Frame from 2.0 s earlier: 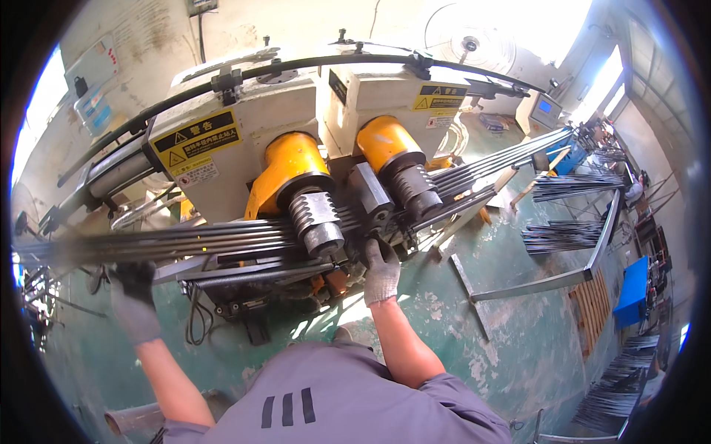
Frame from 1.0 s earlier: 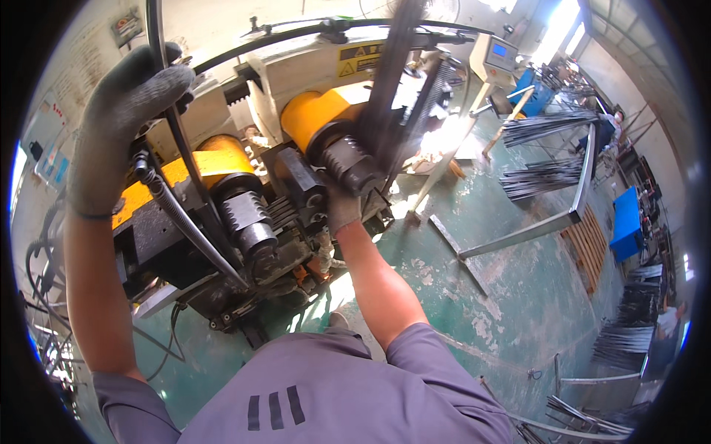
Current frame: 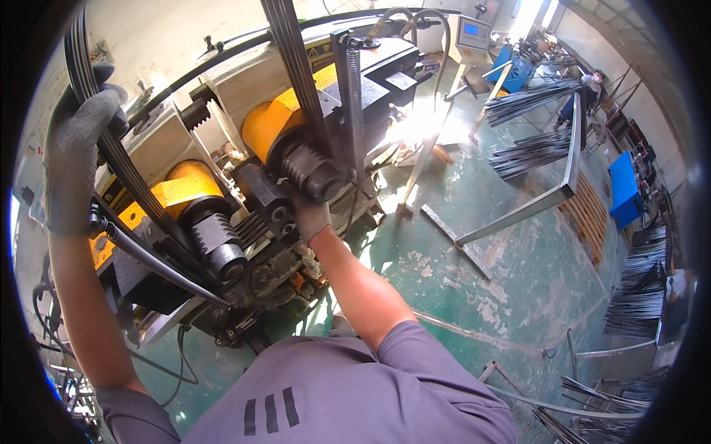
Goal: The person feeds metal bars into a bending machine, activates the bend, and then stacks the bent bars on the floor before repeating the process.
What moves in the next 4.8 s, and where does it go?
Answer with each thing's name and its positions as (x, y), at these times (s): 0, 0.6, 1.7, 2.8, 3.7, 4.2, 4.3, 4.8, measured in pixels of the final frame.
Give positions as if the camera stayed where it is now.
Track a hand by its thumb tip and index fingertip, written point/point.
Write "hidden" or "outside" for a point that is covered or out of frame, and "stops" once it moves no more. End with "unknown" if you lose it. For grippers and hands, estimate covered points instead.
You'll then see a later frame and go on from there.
bundle of dark metal bars: (253, 228) (254, 230) (257, 234) (476, 356) hidden hidden hidden hidden
left hand: (111, 93)/(110, 81) (102, 105)/(107, 104) (97, 148)/(99, 128) (162, 310)/(171, 243) (593, 423)/(594, 419) (476, 391)/(471, 383) (468, 394)/(464, 386) outside
right hand: (285, 191)/(286, 181) (282, 191)/(286, 179) (284, 197)/(285, 195) (480, 313)/(481, 311) unknown

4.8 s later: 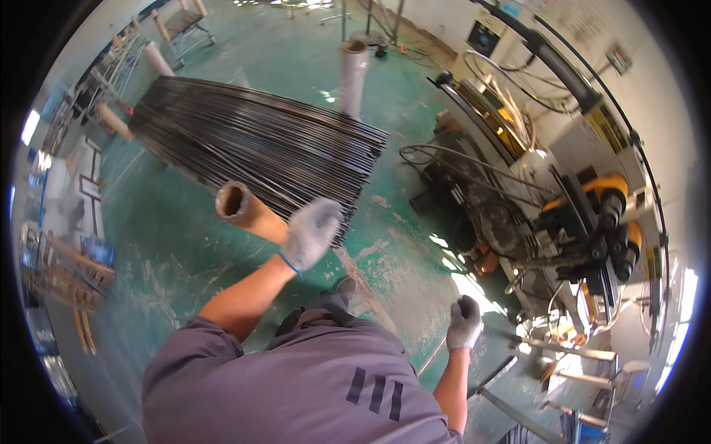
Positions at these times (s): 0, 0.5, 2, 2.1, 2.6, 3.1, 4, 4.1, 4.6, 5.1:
single thin metal bar: hidden hidden (287, 105) (289, 100) (277, 98) (290, 122) (298, 146) stops
left hand: (336, 220)/(340, 211) (247, 178)/(246, 163) (249, 168)/(250, 161) (249, 167)/(250, 159) (250, 168)/(250, 162) (248, 172)/(249, 166) (248, 168)/(248, 161) (250, 167)/(251, 162) (273, 167)/(271, 163) (302, 177)/(304, 176)
right hand: (457, 306)/(465, 298) (352, 229)/(354, 222) (317, 110)/(325, 114) (320, 111)/(329, 116) (363, 145)/(370, 153) (369, 143)/(377, 146) (362, 144)/(369, 135) (363, 143)/(370, 138) (365, 146)/(370, 149) (349, 158)/(354, 161)

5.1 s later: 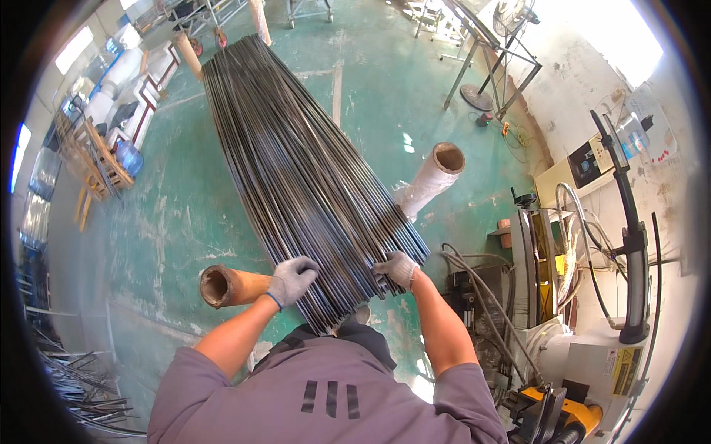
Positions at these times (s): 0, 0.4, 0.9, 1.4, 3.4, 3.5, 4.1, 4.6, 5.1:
bundle of dark metal bars: (314, 178) (317, 186) (355, 287) (422, 332) (522, 414) (523, 411) (545, 423) (541, 419) (569, 389)
left hand: (313, 272)/(316, 269) (324, 247)/(327, 253) (370, 279)/(372, 288) (490, 331)/(495, 330) (568, 346)/(567, 351) (569, 343)/(569, 349) (569, 343)/(567, 350) (566, 351)/(564, 357) (559, 243)/(560, 252)
right hand: (374, 268)/(379, 267) (363, 336)/(375, 330) outside outside (518, 432)/(519, 429) (518, 433)/(521, 429) outside/(498, 441) (490, 437)/(485, 435) (431, 436)/(428, 435)

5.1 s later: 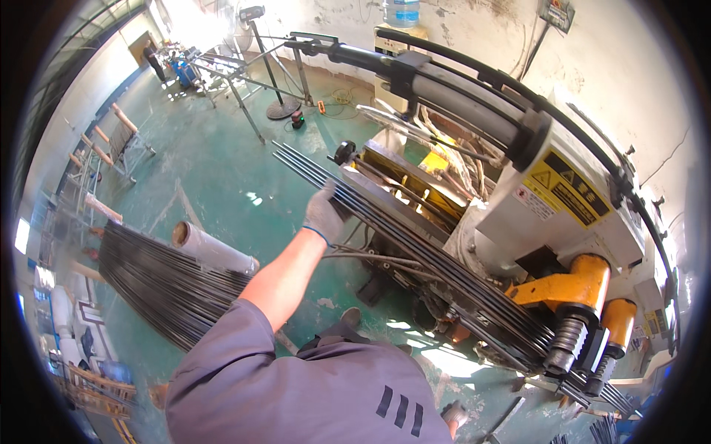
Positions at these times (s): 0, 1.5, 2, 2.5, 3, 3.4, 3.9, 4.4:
bundle of dark metal bars: (489, 294) (523, 314) (539, 335) (539, 335) (539, 335) (548, 340) (576, 362) (568, 353)
left hand: (331, 180)/(344, 183) (274, 145)/(289, 146) (355, 229)/(366, 225) (405, 270)/(409, 273) (387, 261)/(395, 266) (405, 238)/(420, 242) (526, 175)/(519, 168) (676, 265)/(671, 233)
right hand: (458, 400)/(455, 401) (422, 394)/(419, 396) (449, 388)/(446, 390) (461, 388)/(456, 390) (444, 410)/(441, 410) (541, 376)/(545, 372) (579, 370)/(577, 360) (583, 344)/(588, 338)

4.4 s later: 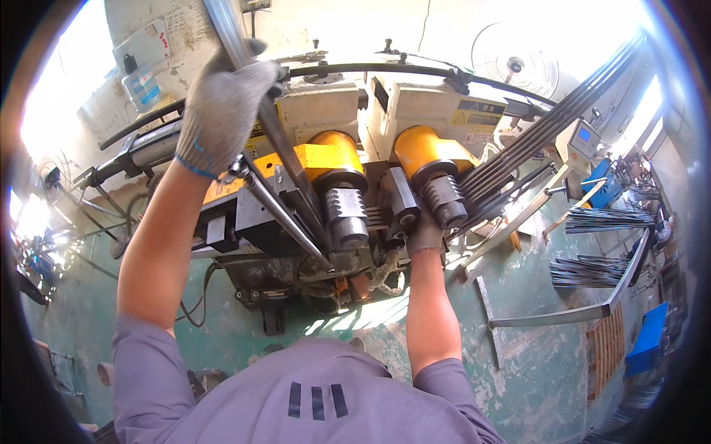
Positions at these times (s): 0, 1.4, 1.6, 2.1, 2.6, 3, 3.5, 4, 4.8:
bundle of dark metal bars: (378, 220) (379, 220) (379, 220) (377, 220) (376, 222) (379, 222) (383, 227) (415, 272) outside
left hand: (276, 63)/(270, 57) (386, 65)/(375, 48) (386, 65)/(375, 49) (354, 72)/(353, 64) (340, 84)/(348, 69) (345, 82)/(351, 75) (347, 87)/(346, 73) (313, 156)/(335, 139) (470, 427)/(482, 411)
right hand: (421, 200)/(424, 192) (419, 199)/(431, 191) (419, 201)/(430, 192) (418, 206)/(422, 198) (413, 213)/(408, 210) (406, 215)/(404, 210) (405, 213)/(404, 207) (408, 253)/(412, 249) outside

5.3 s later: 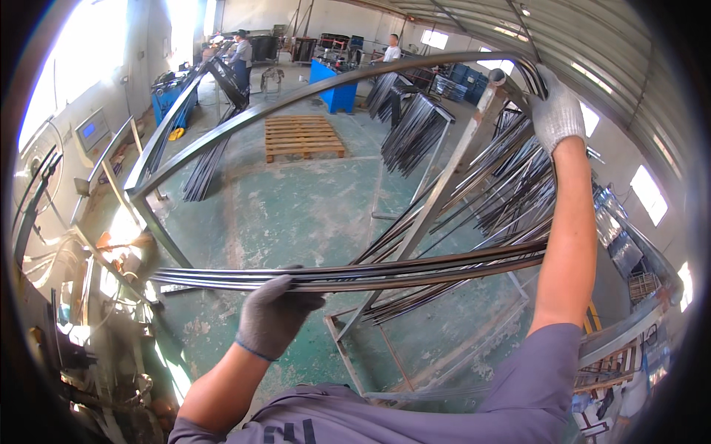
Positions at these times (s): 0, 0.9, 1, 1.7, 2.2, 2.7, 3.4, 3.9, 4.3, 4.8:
left hand: (285, 283)/(304, 275) outside outside unknown
right hand: (534, 94)/(538, 71) (207, 291)/(197, 278) (190, 316)/(181, 305) unknown

